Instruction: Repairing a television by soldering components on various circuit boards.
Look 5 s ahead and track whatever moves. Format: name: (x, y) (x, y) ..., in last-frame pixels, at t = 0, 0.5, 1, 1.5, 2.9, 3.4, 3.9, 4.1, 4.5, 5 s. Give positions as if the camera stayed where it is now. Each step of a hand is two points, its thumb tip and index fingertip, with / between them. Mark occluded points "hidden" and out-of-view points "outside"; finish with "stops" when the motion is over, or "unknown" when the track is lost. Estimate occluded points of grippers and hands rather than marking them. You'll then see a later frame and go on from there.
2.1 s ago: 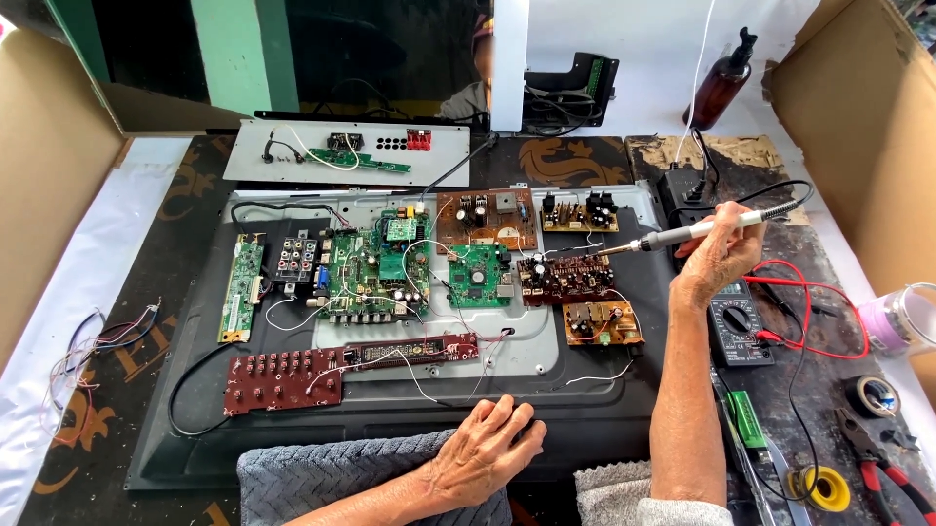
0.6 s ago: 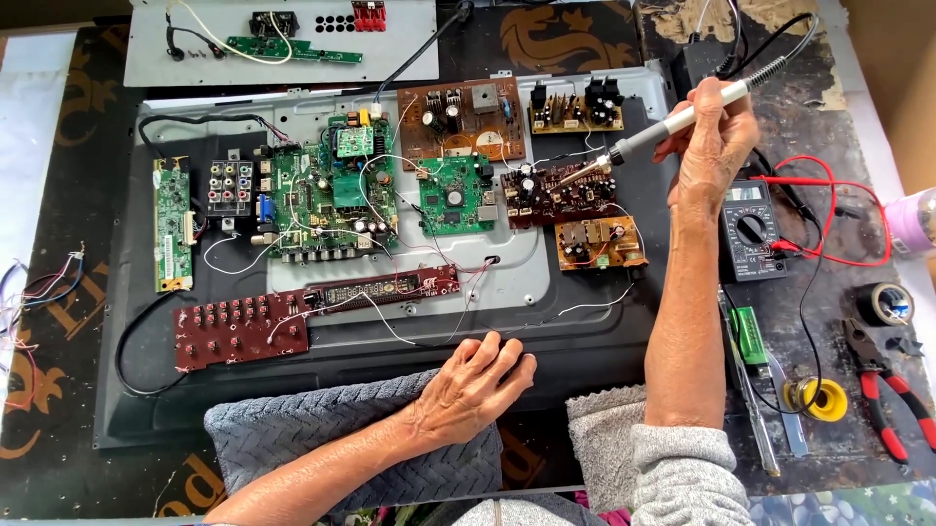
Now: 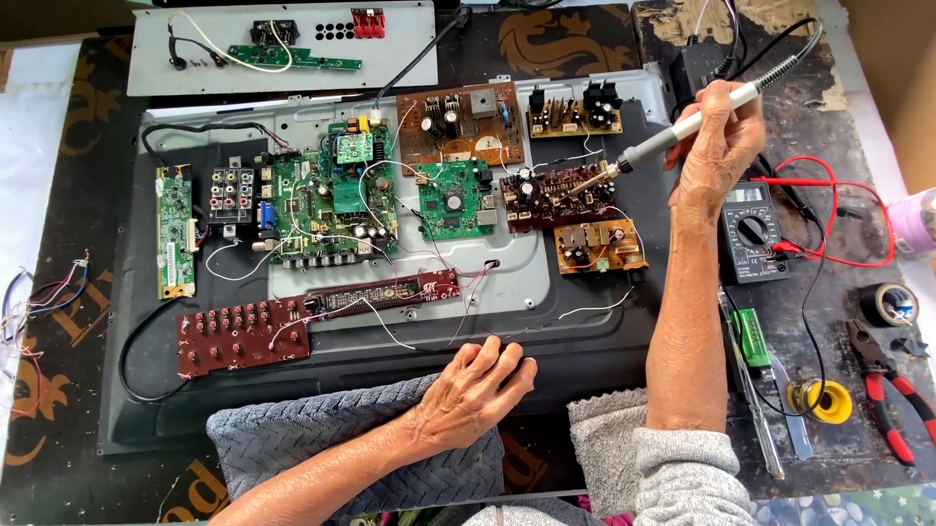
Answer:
white and gray soldering iron: (676, 133) (673, 132) (684, 132) (695, 141) (720, 147) (716, 139) (698, 133) (688, 130) (687, 129) (674, 127)
right hand: (717, 84)/(701, 100) (715, 87)/(703, 100) (726, 83)/(712, 102) (724, 85)/(710, 107) (770, 86)/(745, 103) (781, 86)/(748, 97) (751, 80)/(727, 92) (733, 80)/(713, 92) (735, 78)/(713, 90) (715, 81)/(698, 90)

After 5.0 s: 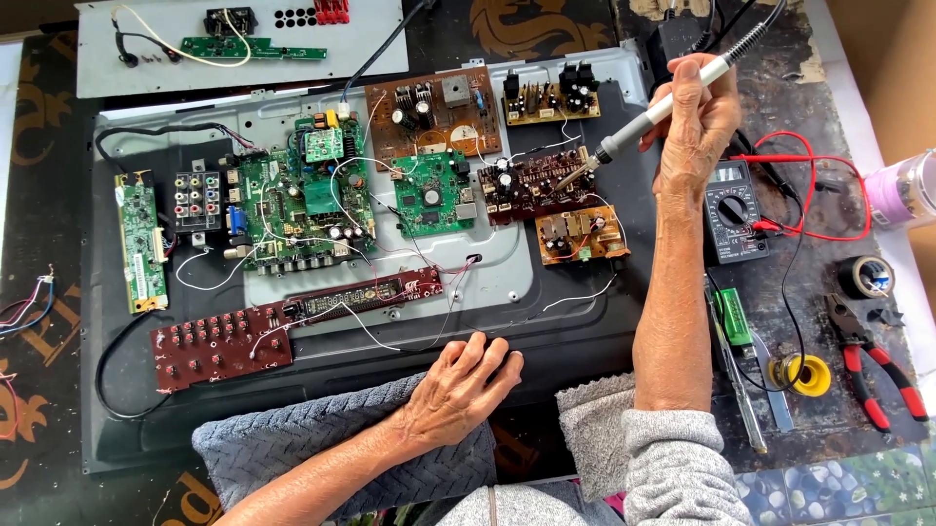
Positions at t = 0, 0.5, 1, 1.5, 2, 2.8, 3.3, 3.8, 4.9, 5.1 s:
right hand: (692, 68)/(675, 76) (693, 60)/(673, 71) (692, 64)/(673, 75) (691, 65)/(672, 74) (692, 65)/(673, 74) (693, 65)/(671, 74) (686, 70)/(671, 74) (675, 71)/(672, 67) (677, 75)/(675, 81) (667, 79)/(667, 82)

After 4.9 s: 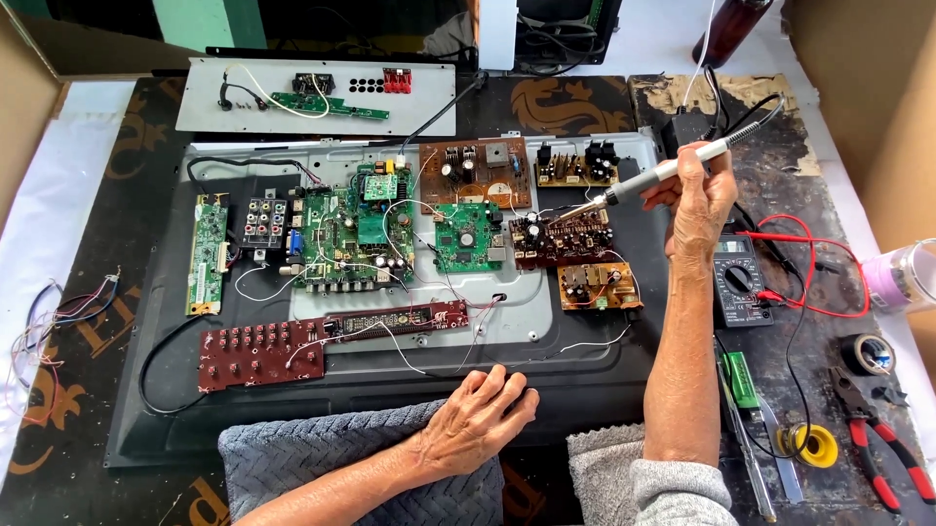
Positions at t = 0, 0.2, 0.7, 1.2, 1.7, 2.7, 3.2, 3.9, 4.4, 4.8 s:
white and gray soldering iron: (658, 172) (650, 174) (644, 173) (640, 177) (641, 178) (637, 168) stops
right hand: (684, 150)/(682, 154) (676, 152)/(675, 155) (665, 158)/(664, 160) (666, 155)/(664, 158) (666, 159)/(664, 161) (661, 151)/(656, 156) stops

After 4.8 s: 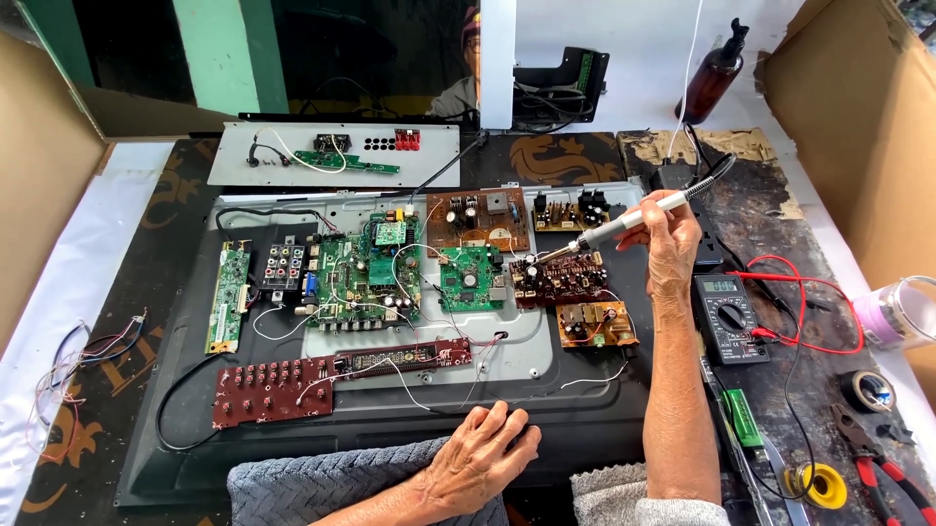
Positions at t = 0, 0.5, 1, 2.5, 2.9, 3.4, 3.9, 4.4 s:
left hand: (532, 442)/(530, 432) (532, 443)/(530, 432) (532, 443)/(531, 433) (523, 436)/(529, 431) (513, 432)/(530, 431) stops
right hand: (646, 203)/(641, 205) (645, 202)/(640, 204) (645, 202)/(640, 205) (649, 213)/(647, 218) (648, 214)/(646, 224) (662, 210)/(661, 216) (650, 211)/(650, 219) (648, 212)/(648, 222)

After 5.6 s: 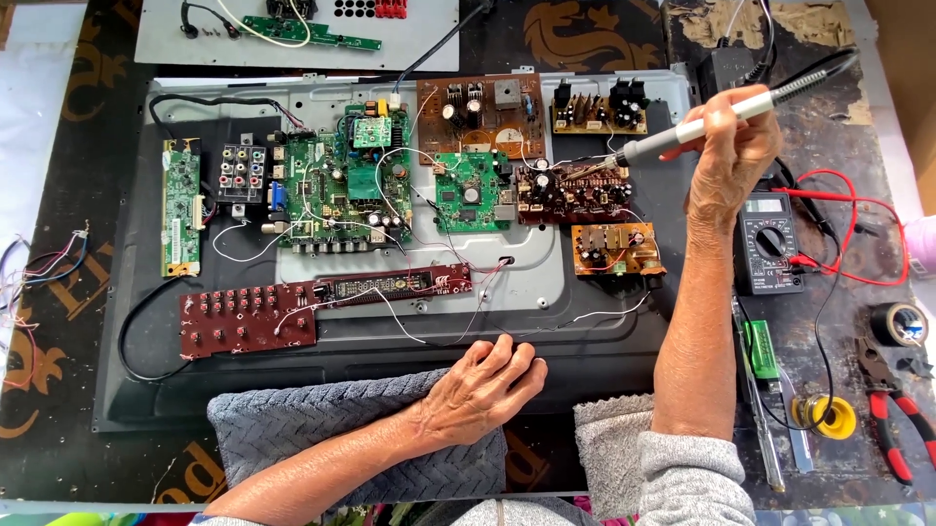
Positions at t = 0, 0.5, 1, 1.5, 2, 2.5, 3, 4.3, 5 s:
white and gray soldering iron: (680, 133) (687, 131) (687, 131) (688, 130) (691, 131) (691, 136) (682, 131) (696, 131) (707, 132)
right hand: (716, 101)/(706, 113) (727, 97)/(717, 110) (729, 97)/(719, 107) (728, 97)/(720, 108) (731, 98)/(722, 108) (730, 101)/(720, 114) (720, 97)/(714, 106) (739, 96)/(729, 107) (756, 96)/(741, 110)

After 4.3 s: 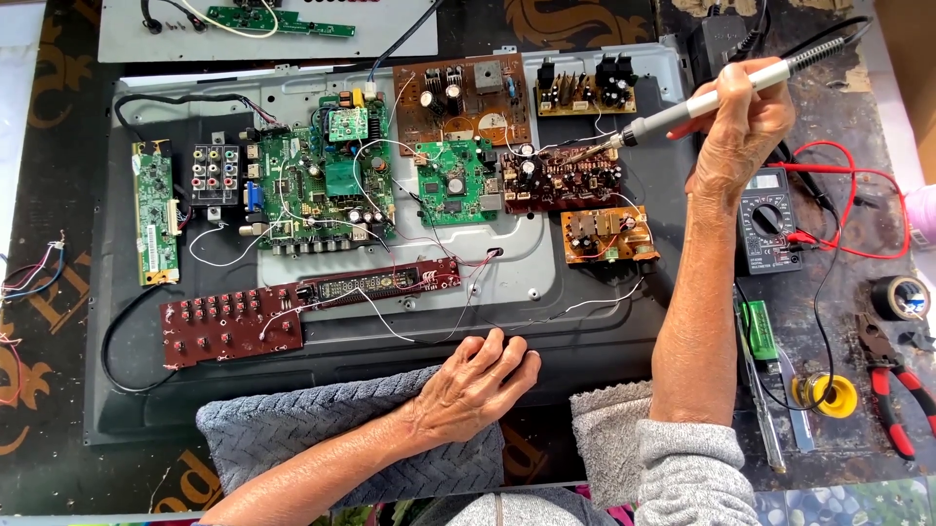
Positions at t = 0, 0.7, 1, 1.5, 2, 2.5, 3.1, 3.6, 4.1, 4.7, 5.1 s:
white and gray soldering iron: (687, 110) (699, 109) (720, 112) (720, 111) (729, 112) (724, 117) (706, 111) (678, 112) (670, 116) (635, 125) (633, 125)
left hand: (506, 362)/(528, 357) (502, 359)/(528, 355) (503, 360)/(527, 355) (508, 360)/(528, 355) (507, 359)/(528, 355) (530, 367)/(528, 358) (521, 363)/(530, 358) (512, 362)/(530, 358) (525, 366)/(530, 358) (510, 364)/(530, 359) (510, 363)/(529, 361)
right hand: (732, 69)/(722, 82) (749, 69)/(735, 84) (774, 70)/(759, 85) (774, 70)/(759, 86) (792, 70)/(764, 90) (779, 66)/(752, 92) (752, 65)/(733, 79) (719, 73)/(706, 83) (697, 76)/(686, 94) (661, 85)/(652, 106) (662, 84)/(654, 105)

